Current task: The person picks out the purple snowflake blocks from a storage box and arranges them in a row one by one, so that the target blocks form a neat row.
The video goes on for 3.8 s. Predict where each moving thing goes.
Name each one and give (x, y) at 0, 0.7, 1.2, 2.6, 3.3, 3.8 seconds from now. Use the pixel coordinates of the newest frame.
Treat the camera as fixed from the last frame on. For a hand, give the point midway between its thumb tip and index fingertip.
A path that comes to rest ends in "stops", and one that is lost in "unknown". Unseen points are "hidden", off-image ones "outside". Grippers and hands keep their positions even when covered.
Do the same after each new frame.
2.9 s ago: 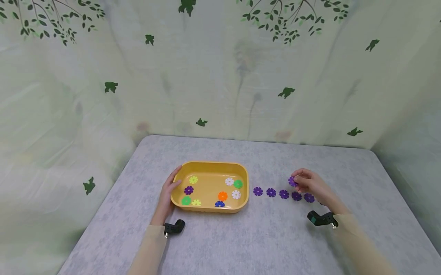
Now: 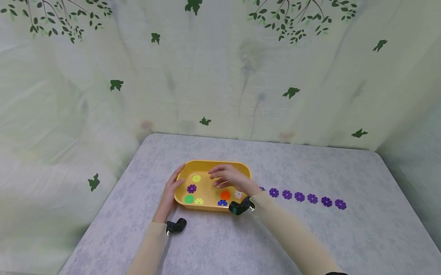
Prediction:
purple snowflake block: (192, 189) (192, 189) (194, 190) (270, 176) (348, 198) (356, 207)
right hand: (205, 174) (186, 181) (185, 185) (263, 172) (340, 192) (352, 201)

